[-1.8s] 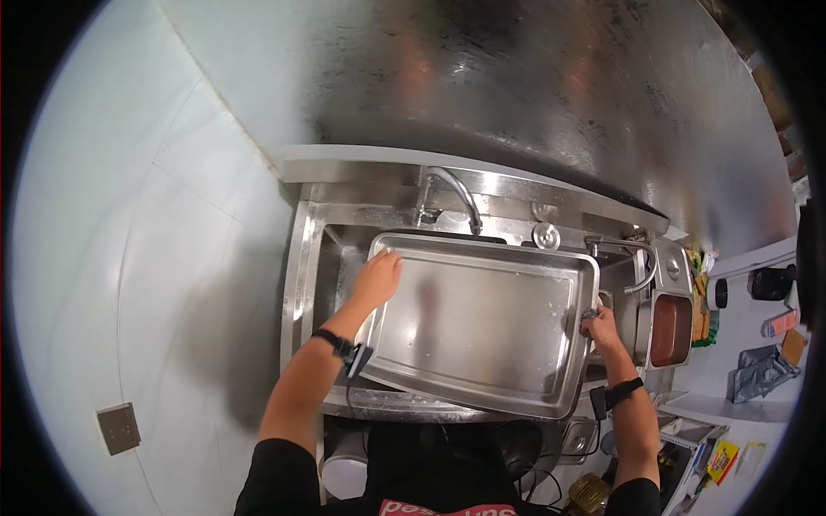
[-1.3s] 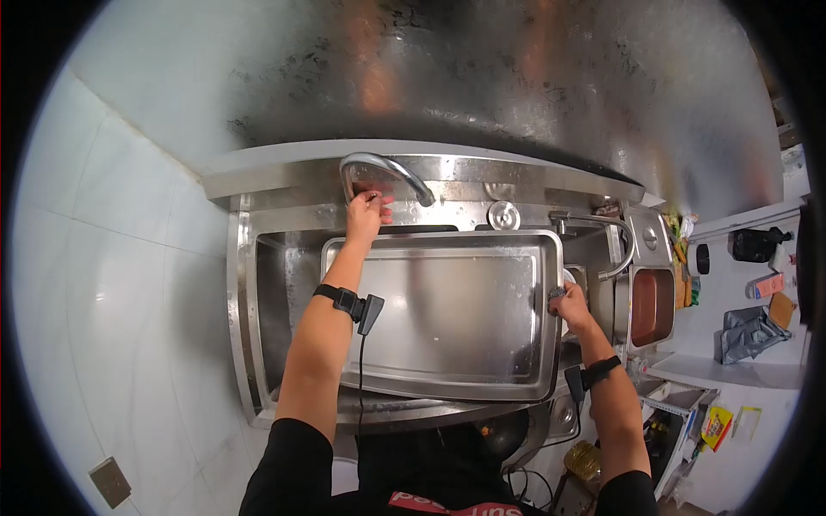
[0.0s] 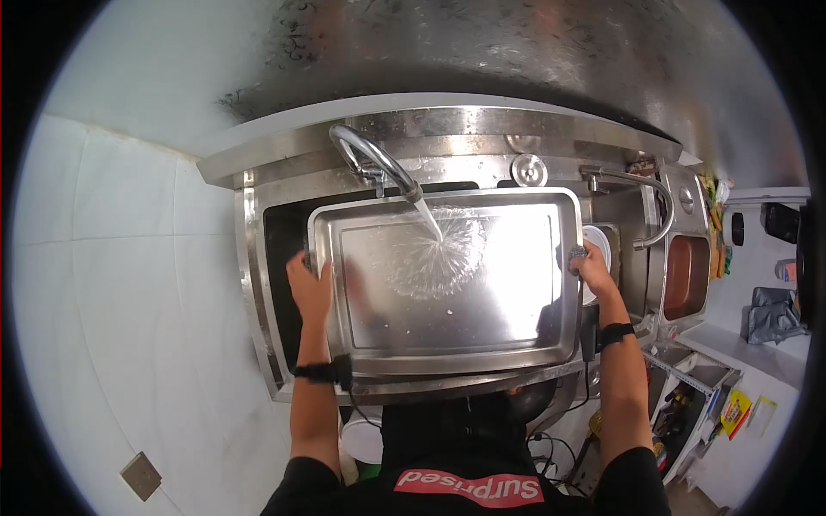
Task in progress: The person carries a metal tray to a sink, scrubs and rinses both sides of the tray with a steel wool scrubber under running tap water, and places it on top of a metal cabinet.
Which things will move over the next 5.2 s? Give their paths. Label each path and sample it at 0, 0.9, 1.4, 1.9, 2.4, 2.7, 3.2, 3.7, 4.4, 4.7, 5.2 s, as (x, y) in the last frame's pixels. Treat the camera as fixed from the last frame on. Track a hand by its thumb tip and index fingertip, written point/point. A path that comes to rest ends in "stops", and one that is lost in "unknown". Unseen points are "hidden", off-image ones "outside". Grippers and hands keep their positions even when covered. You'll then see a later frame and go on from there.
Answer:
large rectangular metal tray: (445, 281) (428, 299) (429, 299) (436, 290) (426, 300) (419, 305) (430, 293) (428, 292) (432, 292) (435, 292) (438, 281)
steel wool scrubber: (577, 258) (482, 217) (534, 223) (537, 211) (540, 199) (541, 192) (374, 243) (432, 320) (452, 313) (541, 317) (448, 229)
left hand: (322, 261)/(301, 252) (322, 360)/(315, 333) (321, 364)/(312, 336) (329, 363)/(322, 332) (325, 362)/(318, 336) (322, 359)/(316, 338) (334, 352)/(325, 328) (328, 343)/(317, 318) (334, 345)/(327, 324) stops
right hand: (571, 263)/(566, 249) (472, 238)/(479, 220) (514, 243)/(527, 224) (416, 245)/(430, 221) (466, 209)/(459, 192) (540, 211)/(543, 186) (374, 273)/(368, 254) (447, 342)/(433, 337) (455, 337)/(450, 332) (546, 331)/(545, 325) (450, 255)/(446, 247)

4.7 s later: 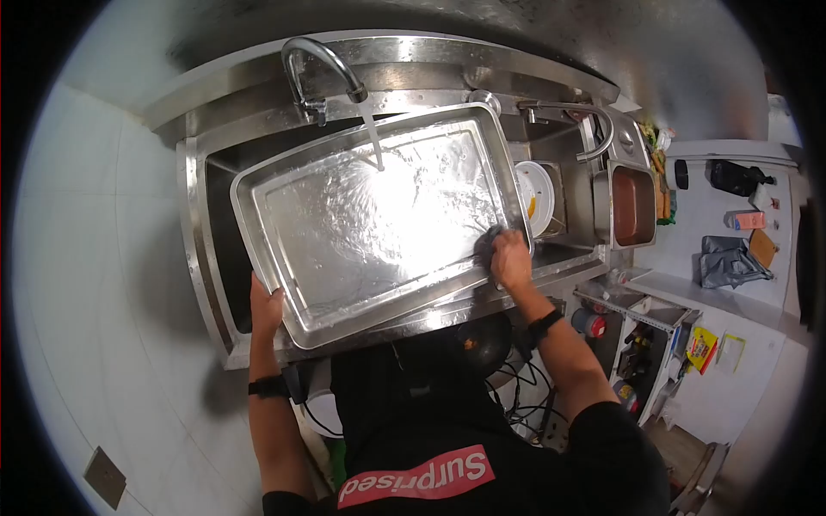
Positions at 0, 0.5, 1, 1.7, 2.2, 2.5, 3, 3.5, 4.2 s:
large rectangular metal tray: (381, 222) (383, 213) (377, 214) (370, 213) (366, 215) (357, 219) (342, 218) (330, 219) (351, 203)
steel wool scrubber: (493, 240) (390, 154) (361, 154) (443, 216) (278, 335) (258, 283) (271, 315) (282, 332) (302, 121)
left hand: (279, 293)/(266, 266) (280, 289)/(267, 264) (279, 289)/(267, 263) (272, 276)/(275, 271) (258, 306)/(285, 299) (241, 306)/(279, 293) (239, 292)/(279, 281) (235, 289)/(277, 274) (289, 297)/(274, 273)
right hand: (500, 254)/(498, 248) (394, 179)/(389, 173) (363, 166)/(359, 151) (444, 223)/(444, 212) (295, 350)/(287, 344) (267, 309)/(264, 300) (285, 325)/(280, 321) (303, 346)/(292, 342) (301, 144)/(294, 129)

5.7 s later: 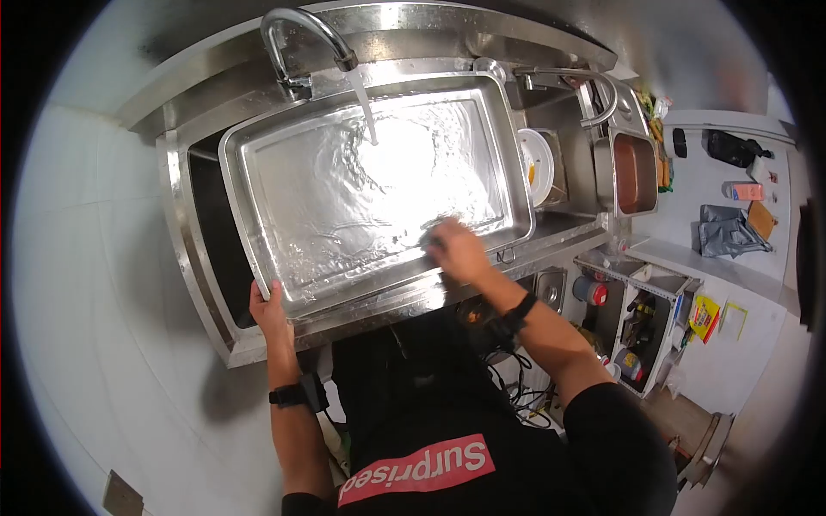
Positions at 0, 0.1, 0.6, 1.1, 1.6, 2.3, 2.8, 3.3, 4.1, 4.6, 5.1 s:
large rectangular metal tray: (374, 188) (376, 190) (377, 183) (408, 202) (444, 227) (349, 194) (406, 151) (397, 201) (371, 174) (368, 167) (367, 169)
steel wool scrubber: (434, 240) (472, 210) (517, 153) (553, 133) (621, 119) (660, 159) (647, 243) (578, 266) (517, 143) hidden hidden
left hand: (275, 280)/(268, 272) (276, 281)/(268, 273) (280, 287)/(271, 276) (282, 264)/(275, 279) (285, 282)/(282, 243) (150, 248)/(173, 251) (234, 214)/(262, 205) (238, 264)/(258, 265) (259, 244)/(267, 247) (269, 244)/(276, 250) (262, 250)/(272, 252)
right hand: (431, 249)/(433, 237) (470, 216)/(477, 207) (512, 159)/(522, 146) (543, 136)/(542, 124) (617, 128)/(608, 108) (633, 157)/(631, 132) (653, 224)/(641, 203) (585, 236)/(570, 233) (510, 136)/(513, 138) (317, 151)/(310, 129) (256, 231)/(240, 209)

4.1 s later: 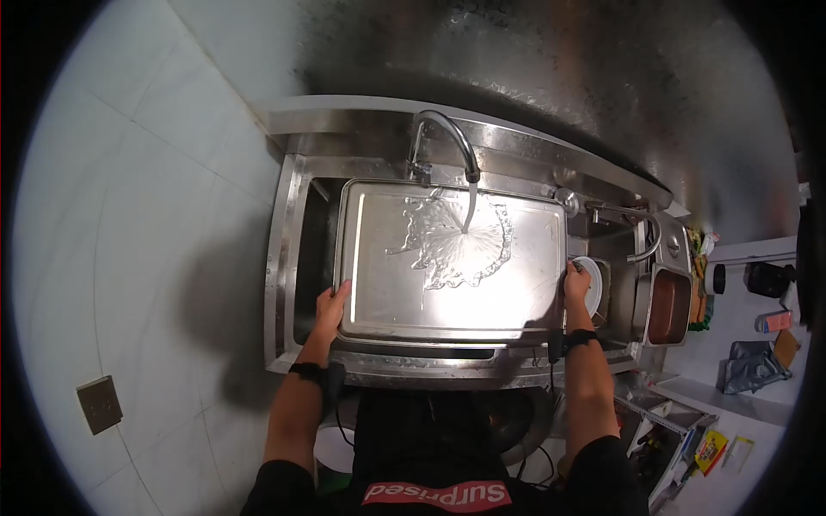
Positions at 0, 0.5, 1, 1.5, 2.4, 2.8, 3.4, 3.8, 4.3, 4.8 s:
steel wool scrubber: (573, 267) hidden hidden hidden (542, 242) (554, 294) (558, 301) (568, 306) (570, 286) (572, 267)
right hand: (569, 260)/(571, 263) (423, 230)/(422, 211) (355, 272)/(349, 249) (396, 326)/(388, 306) (543, 241)/(553, 229) (550, 306)/(560, 289) (551, 308)/(563, 294) (566, 311)/(578, 294) (442, 297)/(440, 274) (567, 279)/(576, 259)

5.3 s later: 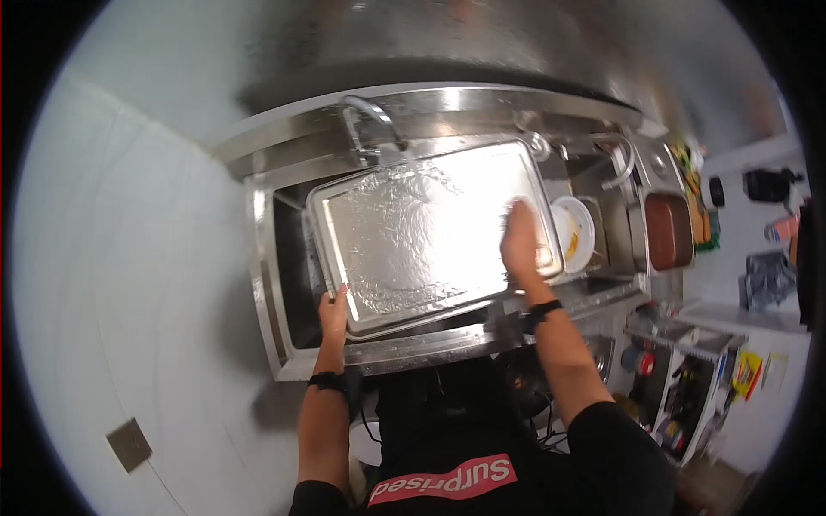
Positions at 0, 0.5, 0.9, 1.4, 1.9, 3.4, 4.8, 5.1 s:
large rectangular metal tray: (432, 237) (445, 245) (436, 247) (364, 249) (347, 264) (453, 258) (403, 252) (374, 263)
steel wool scrubber: hidden hidden hidden hidden (481, 254) (674, 258) (541, 205) (503, 198)
left hand: (343, 285)/(340, 290) (340, 279)/(350, 290) (312, 280)/(328, 289) (241, 306)/(250, 301) (213, 311)/(220, 301) (298, 233)/(305, 235) (290, 299)/(287, 279) (269, 321)/(267, 306)
right hand: (513, 221)/(516, 205) (571, 214)/(566, 217) (577, 230)/(570, 231) (501, 233)/(500, 233) (468, 240)/(466, 237) (649, 249)/(657, 258) (532, 210)/(536, 204) (492, 202)/(498, 198)

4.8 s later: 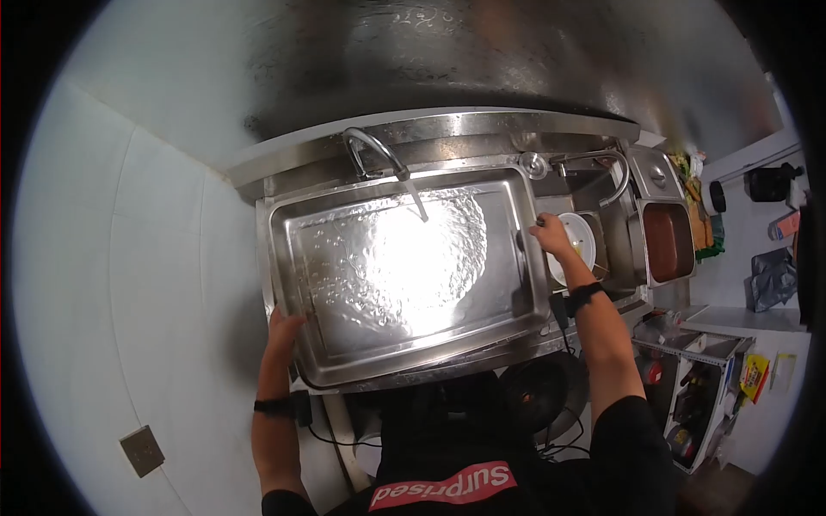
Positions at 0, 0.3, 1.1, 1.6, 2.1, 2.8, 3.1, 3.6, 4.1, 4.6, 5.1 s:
large rectangular metal tray: (408, 273) (380, 284) (475, 267) (486, 281) (416, 302) (389, 306) (406, 296) (413, 295) (411, 288) (446, 283) (531, 294)
steel wool scrubber: (539, 223) (503, 218) (632, 206) (647, 224) (546, 233) (409, 218) (384, 201) (381, 173) (524, 213) (567, 240) (691, 270)
left hand: (302, 317)/(299, 299) (281, 337)/(280, 324) (367, 280)/(366, 282) (359, 275)/(368, 285) (311, 349)/(317, 335) (309, 384)/(312, 363) (318, 376)/(321, 357) (325, 378)/(328, 361) (322, 364)/(325, 349) (320, 325)/(319, 320) (383, 281)/(400, 288)
right hand: (530, 229)/(534, 223) (492, 223)/(498, 218) (613, 220)/(611, 205) (639, 242)/(630, 229) (535, 244)/(530, 237) (399, 195)/(398, 203) (375, 179)/(374, 187) (382, 153)/(377, 157) (515, 218)/(520, 214) (559, 253)/(560, 243) (675, 276)/(684, 248)

